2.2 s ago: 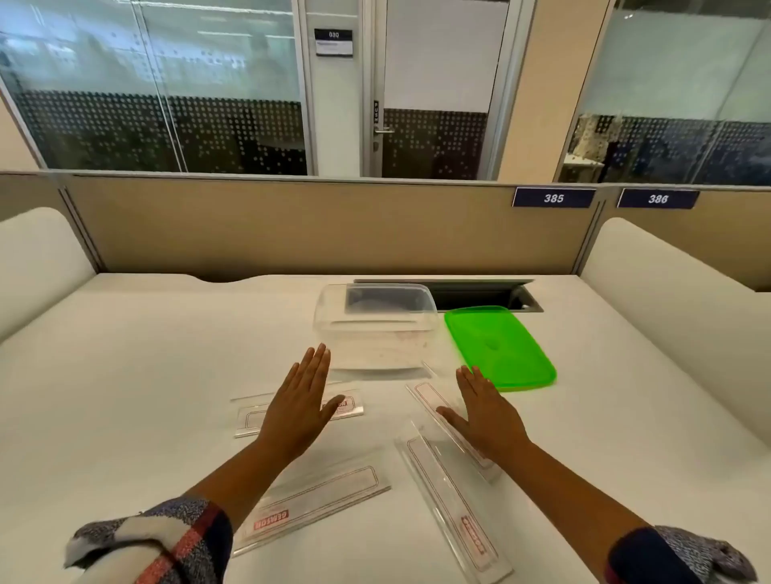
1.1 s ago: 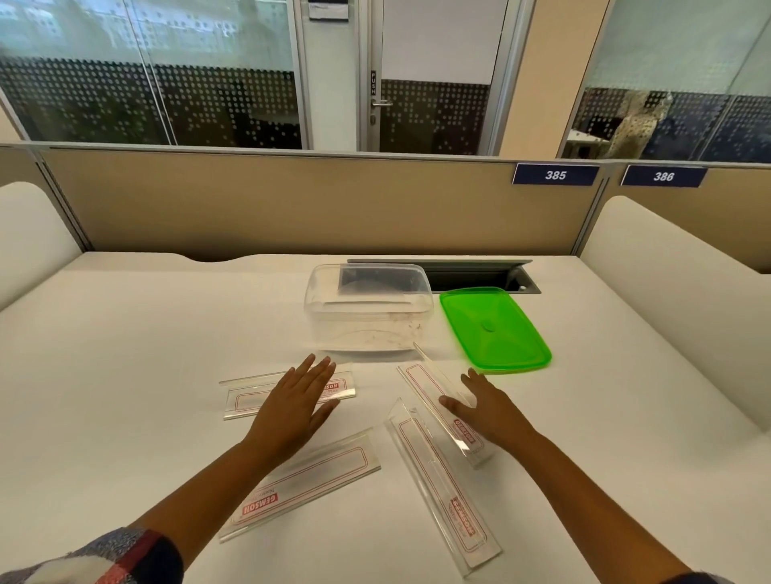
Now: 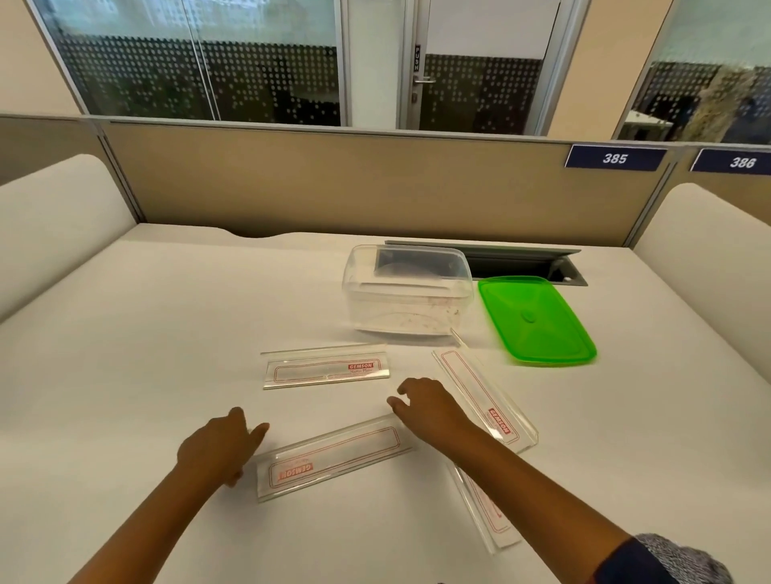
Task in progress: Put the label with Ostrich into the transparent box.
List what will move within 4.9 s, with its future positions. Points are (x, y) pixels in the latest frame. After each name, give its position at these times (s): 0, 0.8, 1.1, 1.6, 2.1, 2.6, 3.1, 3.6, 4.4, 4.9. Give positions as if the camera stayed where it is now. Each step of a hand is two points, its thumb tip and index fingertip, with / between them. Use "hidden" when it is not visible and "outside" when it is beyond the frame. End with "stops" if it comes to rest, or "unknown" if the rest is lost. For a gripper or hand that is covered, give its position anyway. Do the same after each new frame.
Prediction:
clear name plate labeled Ostrich: (335, 458) (333, 431) (335, 407) (340, 371) (387, 341) (412, 322) (420, 314) (413, 291) (410, 256) (407, 269)
left hand: (262, 423)/(239, 434) (275, 406)/(261, 406) (276, 404)/(269, 391) (281, 349)/(281, 335) (376, 305)/(367, 283) (349, 323)/(360, 343) (353, 327)/(350, 335) (341, 293)/(343, 288) (355, 252)/(358, 246) (365, 264)/(357, 260)
right hand: (389, 395)/(398, 387) (393, 397)/(398, 383) (394, 395)/(400, 375) (368, 391)/(392, 353) (378, 347)/(390, 315) (427, 315)/(433, 296) (440, 302)/(439, 288) (479, 287)/(472, 276) (459, 250)/(457, 253) (438, 261)/(446, 271)

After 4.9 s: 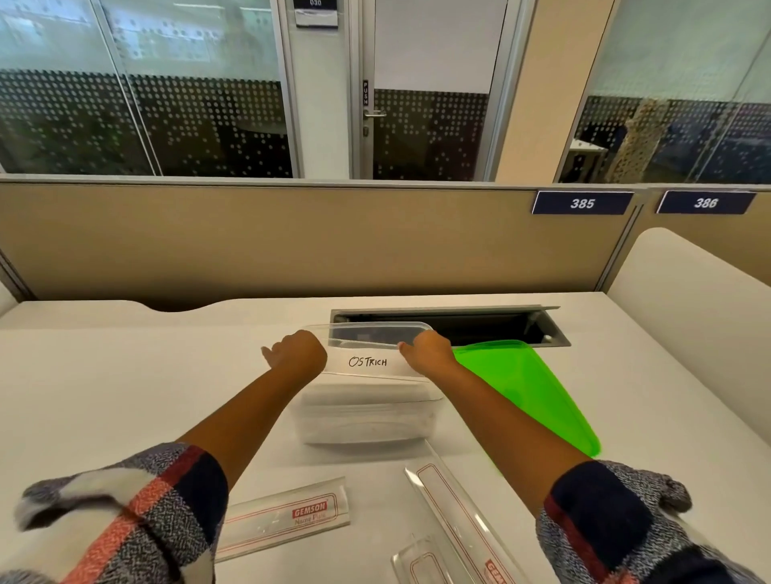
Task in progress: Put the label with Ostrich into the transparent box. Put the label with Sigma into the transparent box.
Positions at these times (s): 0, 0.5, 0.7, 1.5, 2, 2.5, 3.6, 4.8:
clear name plate labeled Ostrich: (365, 360) (367, 377) stops
clear name plate labeled Sigma: (426, 565) (426, 565) (426, 565) (426, 565) (426, 565) outside (420, 565) (386, 489)
left hand: (312, 355)/(302, 346) (328, 378)/(316, 357) (328, 380)/(317, 375) (338, 360)/(345, 338) (356, 492)/(370, 475) outside/(366, 566) (344, 520)/(357, 525) (296, 463)/(306, 490)
right hand: (403, 343)/(413, 351) (406, 367)/(411, 361) (406, 367)/(411, 362) (410, 362)/(415, 336) (437, 481)/(433, 438) outside/(437, 581) (426, 568)/(408, 554) (471, 478)/(468, 448)

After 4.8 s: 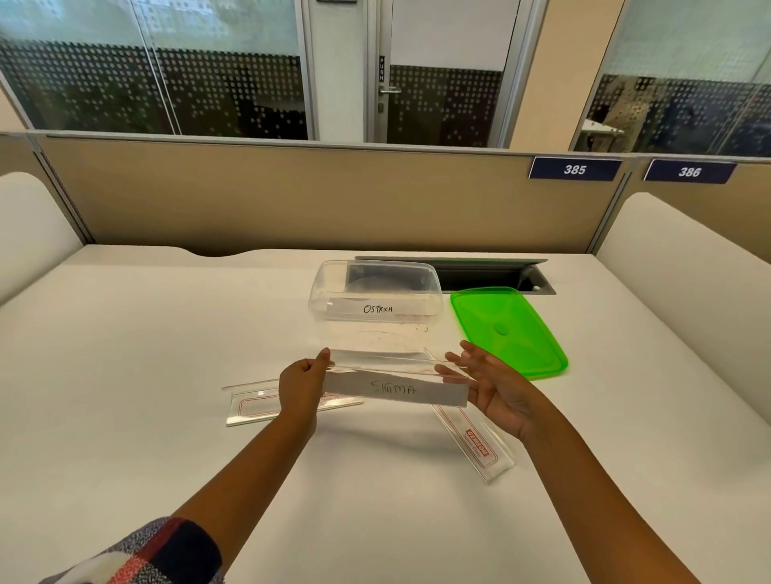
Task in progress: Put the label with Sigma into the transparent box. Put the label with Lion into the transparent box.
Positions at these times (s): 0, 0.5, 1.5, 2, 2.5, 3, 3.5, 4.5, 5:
clear name plate labeled Sigma: (393, 383) (381, 360) (385, 295) (380, 313) (378, 329) stops
clear name plate labeled Lion: (275, 400) (275, 400) (275, 400) (275, 400) (275, 400) (275, 400) (275, 400) (275, 400) (305, 398)
left hand: (325, 349)/(334, 365) (314, 330)/(320, 346) (321, 276)/(312, 281) (322, 306)/(314, 301) (327, 302)/(309, 296) (356, 326)/(353, 318) (375, 428)/(369, 418) (324, 431)/(328, 411) (296, 393)/(305, 372)
right hand: (457, 356)/(456, 342) (448, 345)/(454, 324) (442, 278)/(440, 275) (436, 296)/(423, 290) (434, 301)/(417, 292) (410, 312)/(408, 307) (396, 396)/(392, 377) (390, 431)/(380, 403) (390, 429)/(381, 403)

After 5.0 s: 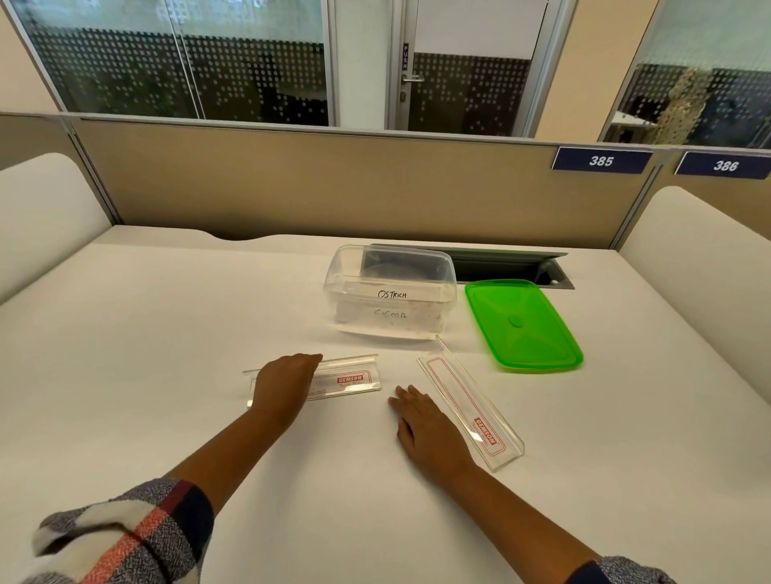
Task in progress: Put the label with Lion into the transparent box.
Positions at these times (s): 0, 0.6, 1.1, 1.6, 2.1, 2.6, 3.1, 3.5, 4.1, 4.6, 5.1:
clear name plate labeled Lion: (317, 379) (313, 380) (313, 384) (322, 393) (301, 386) (305, 371) (308, 353) (355, 354) (360, 320) (391, 271) (388, 279)
left hand: (308, 373)/(318, 354) (292, 403)/(306, 378) (310, 400)/(313, 390) (315, 407)/(311, 413) (350, 427)/(328, 396) (251, 411)/(263, 373) (241, 376)/(263, 350) (286, 363)/(308, 344) (284, 310)/(287, 301) (323, 262)/(329, 255) (337, 265)/(337, 271)
right hand: (399, 413)/(390, 388) (401, 414)/(391, 389) (396, 405)/(392, 376) (393, 395)/(384, 385) (365, 415)/(353, 408) (380, 414)/(365, 415) (392, 366)/(385, 355) (419, 349)/(425, 332) (421, 329)/(429, 313) (454, 271)/(463, 266) (445, 273)/(445, 276)

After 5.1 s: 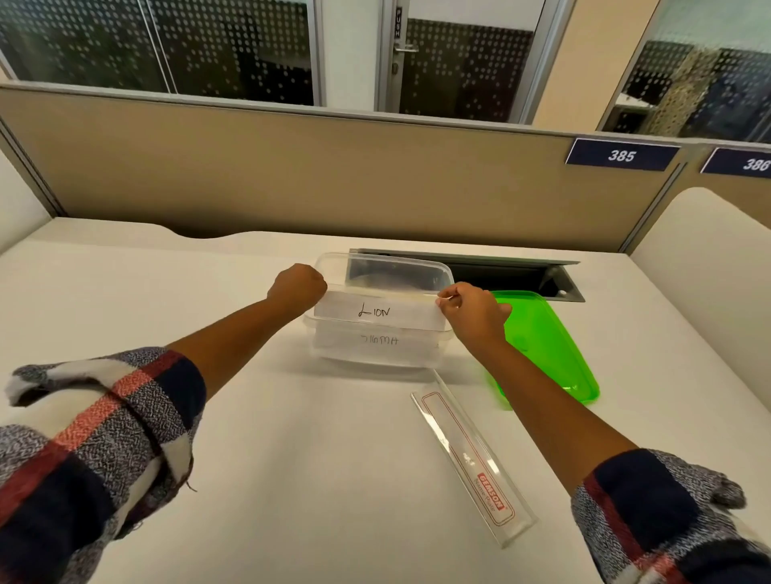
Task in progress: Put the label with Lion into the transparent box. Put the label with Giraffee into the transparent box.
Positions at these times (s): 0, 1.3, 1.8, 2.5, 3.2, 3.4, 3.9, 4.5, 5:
clear name plate labeled Lion: (377, 311) (378, 341) stops
clear name plate labeled Giraffee: (471, 461) (471, 461) (473, 464) (446, 451) (422, 455) (428, 458) (420, 490) (421, 387) (402, 351)
left hand: (316, 282)/(316, 286) (369, 408)/(370, 383) (348, 445)/(352, 410) (342, 408)/(353, 398) (371, 376)/(377, 354) (362, 364)/(358, 379) (395, 375)/(387, 386) (322, 371)/(319, 363) (304, 346)/(316, 346)
right hand: (445, 293)/(444, 294) (470, 384)/(469, 387) (452, 436)/(467, 408) (457, 419)/(453, 419) (416, 426)/(427, 427) (421, 435)/(418, 435) (400, 380)/(396, 374) (476, 339)/(489, 341) (473, 336)/(474, 311)

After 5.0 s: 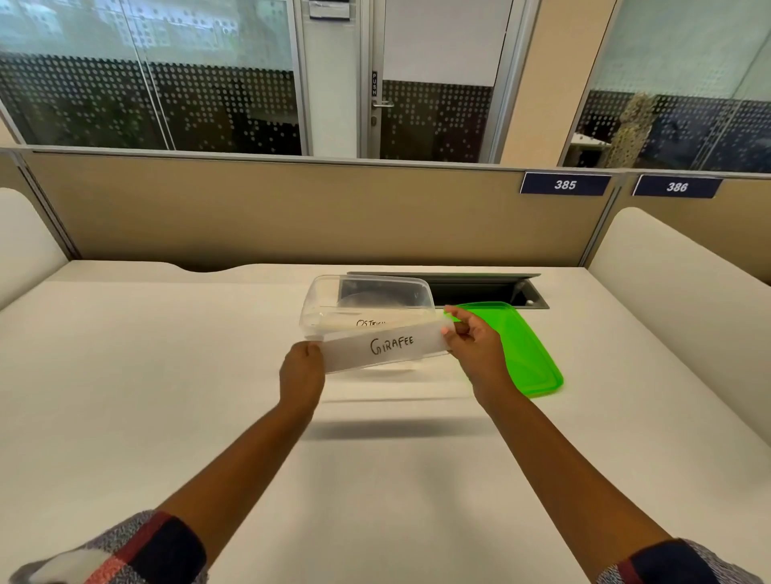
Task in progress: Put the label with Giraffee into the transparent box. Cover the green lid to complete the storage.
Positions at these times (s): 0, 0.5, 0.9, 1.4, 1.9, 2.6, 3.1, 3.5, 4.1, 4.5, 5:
clear name plate labeled Giraffee: (388, 344) (377, 307) (377, 303) (377, 313) stops
green plastic lid: (511, 348) (511, 348) (511, 348) (511, 348) (511, 348) (511, 348) (499, 350) (498, 346) (481, 399) (414, 385) (369, 333)
left hand: (306, 346)/(315, 348) (308, 283)/(299, 284) (318, 289)/(312, 283) (323, 310)/(320, 297) (330, 298)/(322, 279) (364, 358)/(355, 315) (380, 383)/(370, 353) (376, 405)/(366, 360) (361, 365)/(349, 352) (332, 351)/(337, 360) (295, 296)/(292, 302)
right hand: (446, 329)/(446, 309) (433, 295)/(436, 290) (429, 287)/(427, 284) (430, 298)/(422, 298) (428, 304)/(422, 291) (471, 378)/(482, 355) (480, 378)/(486, 379) (492, 341)/(498, 344) (481, 309)/(488, 328) (461, 295)/(462, 308) (433, 291)/(437, 283)

